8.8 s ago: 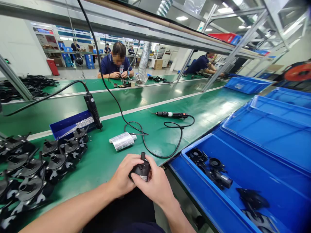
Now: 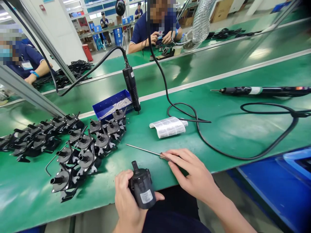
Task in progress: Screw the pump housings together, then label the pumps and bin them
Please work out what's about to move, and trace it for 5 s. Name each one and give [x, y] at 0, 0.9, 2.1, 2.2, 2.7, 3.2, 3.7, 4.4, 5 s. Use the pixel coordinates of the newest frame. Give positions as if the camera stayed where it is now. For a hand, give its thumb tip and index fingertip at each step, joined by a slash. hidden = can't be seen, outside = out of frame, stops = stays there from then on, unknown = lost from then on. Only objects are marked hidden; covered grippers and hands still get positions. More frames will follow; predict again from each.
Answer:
black pump with white label: [142, 187] [129, 190] [131, 187] [135, 187] [139, 188] [139, 189] [137, 189] [132, 188] [127, 201]
left hand: [160, 192]/[130, 173] [149, 217]/[122, 173] [151, 207]/[121, 174] [153, 205]/[124, 172] [154, 202]/[131, 173] [155, 203]/[131, 171] [150, 211]/[129, 173] [131, 202]/[127, 172] [126, 193]/[118, 175]

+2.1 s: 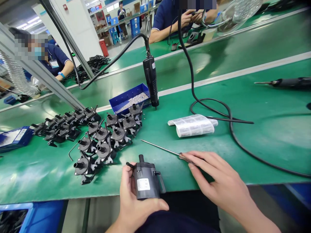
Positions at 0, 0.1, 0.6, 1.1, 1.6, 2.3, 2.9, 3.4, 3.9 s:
black pump with white label: [146, 181] [149, 182] [154, 183] [154, 185] [152, 183] [147, 182] [142, 193] [137, 189] [133, 185]
left hand: [167, 204]/[135, 167] [169, 203]/[138, 166] [170, 200]/[146, 167] [171, 201]/[146, 166] [165, 207]/[143, 167] [147, 195]/[142, 166] [141, 186]/[133, 168] [133, 174]/[130, 166] [125, 179]/[123, 164]

